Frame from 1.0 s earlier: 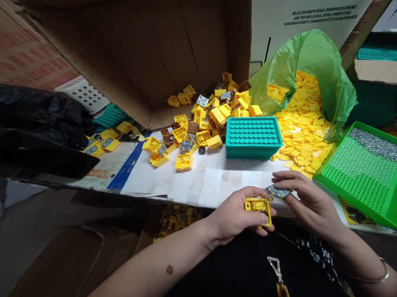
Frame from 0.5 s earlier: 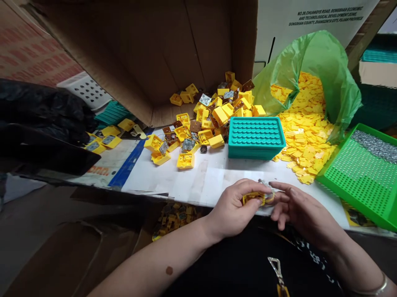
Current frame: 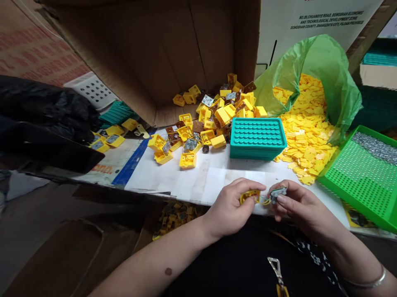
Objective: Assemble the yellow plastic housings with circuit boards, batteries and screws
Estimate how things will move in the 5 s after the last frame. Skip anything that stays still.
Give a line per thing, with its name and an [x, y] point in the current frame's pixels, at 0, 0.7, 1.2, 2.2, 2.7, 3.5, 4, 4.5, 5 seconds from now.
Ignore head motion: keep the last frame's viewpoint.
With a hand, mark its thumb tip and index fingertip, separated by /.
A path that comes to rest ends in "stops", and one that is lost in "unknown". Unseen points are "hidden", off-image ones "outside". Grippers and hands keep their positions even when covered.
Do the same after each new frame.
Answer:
small gray-green circuit board: [278, 194] [266, 206] [268, 187] [261, 202] [260, 208] [256, 204] [258, 202] [251, 197] [249, 196]
left hand: [254, 198]/[266, 190] [259, 200]/[261, 183] [270, 199]/[273, 196] [258, 221]/[264, 186] [254, 207]/[259, 182] [256, 215]/[260, 184] [257, 211]/[263, 184] [253, 189]/[258, 182] [252, 188]/[257, 183]
right hand: [277, 198]/[277, 198] [273, 209]/[266, 206] [268, 187]/[272, 192] [276, 214]/[255, 196] [274, 216]/[254, 205] [272, 213]/[251, 199] [266, 208]/[258, 198] [261, 199]/[255, 187] [258, 202]/[254, 188]

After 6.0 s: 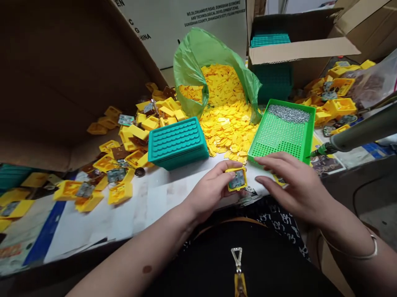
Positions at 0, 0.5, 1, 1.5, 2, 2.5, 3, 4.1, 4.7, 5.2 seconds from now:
yellow plastic housing: [236, 179] [242, 180] [233, 184] [225, 183] [224, 185] [222, 188] [218, 186] [218, 192] [227, 186] [261, 180]
small gray-green circuit board: [236, 179] [242, 180] [233, 187] [226, 192] [228, 188] [224, 193] hidden [219, 193] [227, 186] [262, 180]
electric screwdriver: [363, 134] [363, 134] [363, 134] [363, 134] [363, 134] [363, 134] [363, 134] [363, 134] [365, 129] [367, 125]
left hand: [240, 174]/[244, 168] [241, 183]/[248, 165] [235, 180]/[242, 168] [226, 191]/[231, 172] [230, 201]/[231, 174] [229, 203]/[230, 177] [225, 192]/[228, 176] [220, 184]/[227, 177] [229, 187]/[233, 174] [263, 181]/[269, 172]
right hand: [264, 179]/[255, 162] [251, 181]/[243, 171] [245, 187]/[233, 175] [238, 193]/[223, 183] [235, 187]/[231, 184] [232, 190]/[225, 193] [227, 191]/[217, 185] [227, 197]/[223, 186] unknown

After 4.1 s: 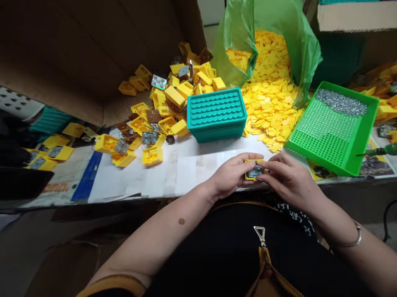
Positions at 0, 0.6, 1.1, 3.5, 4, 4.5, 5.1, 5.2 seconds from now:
yellow plastic housing: [252, 171] [263, 166] [297, 168] [294, 162] [282, 163] [233, 164] [219, 152] [219, 153]
small gray-green circuit board: [254, 172] [263, 166] [298, 168] [295, 162] [283, 163] [231, 162] [214, 154] [214, 153]
electric screwdriver: [388, 150] outside outside [381, 175] hidden hidden hidden hidden
empty teal battery tray: [216, 109] [216, 109] [216, 109] [216, 109] [216, 109] [216, 109] [210, 100] [227, 83]
left hand: [257, 163]/[263, 158] [265, 168]/[270, 156] [301, 169]/[306, 162] [303, 161]/[304, 155] [290, 163]/[290, 154] [239, 167]/[239, 155] [226, 158]/[226, 145] [226, 157]/[226, 146]

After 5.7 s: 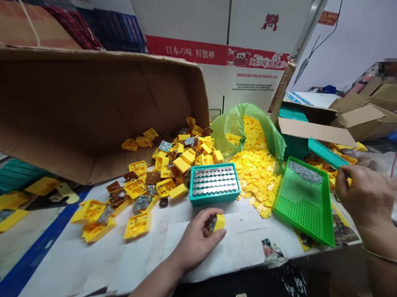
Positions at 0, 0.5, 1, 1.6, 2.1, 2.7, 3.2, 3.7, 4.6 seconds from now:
yellow plastic housing: [217, 224] [215, 220] [213, 219] [219, 222] [219, 220] [220, 220] [221, 224] [218, 222] [231, 230]
silver button battery: [234, 187] [234, 187] [234, 187] [234, 187] [230, 188] [223, 211] [222, 217] [218, 217] hidden
silver button battery: [230, 188] [230, 188] [230, 188] [230, 188] [230, 188] [230, 188] [231, 188] [223, 217] hidden
left hand: [223, 229]/[221, 214] [220, 222]/[217, 211] [222, 221]/[217, 209] [217, 220]/[220, 210] [215, 218]/[220, 208] [214, 217]/[221, 205] [215, 219]/[223, 206] [215, 220]/[221, 207] [237, 227]/[236, 219]
right hand: [336, 171]/[339, 169] [304, 149]/[302, 151] [298, 149]/[292, 147] [239, 189]/[237, 195] [240, 191]/[231, 190] [223, 216]/[222, 214] [229, 196]/[230, 195] [223, 219]/[226, 224] [263, 190]/[259, 192]

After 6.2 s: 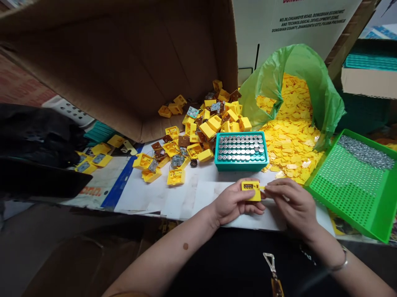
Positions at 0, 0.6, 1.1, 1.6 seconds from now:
yellow plastic housing: [251, 191] [258, 201] [263, 203] [324, 214]
flat yellow battery cover: [264, 190] [260, 195] [266, 202] [326, 210]
left hand: [256, 190]/[258, 183] [266, 223]/[265, 198] [266, 190]/[270, 196] [341, 210]/[329, 212]
right hand: [273, 194]/[265, 193] [259, 199]/[259, 184] unknown

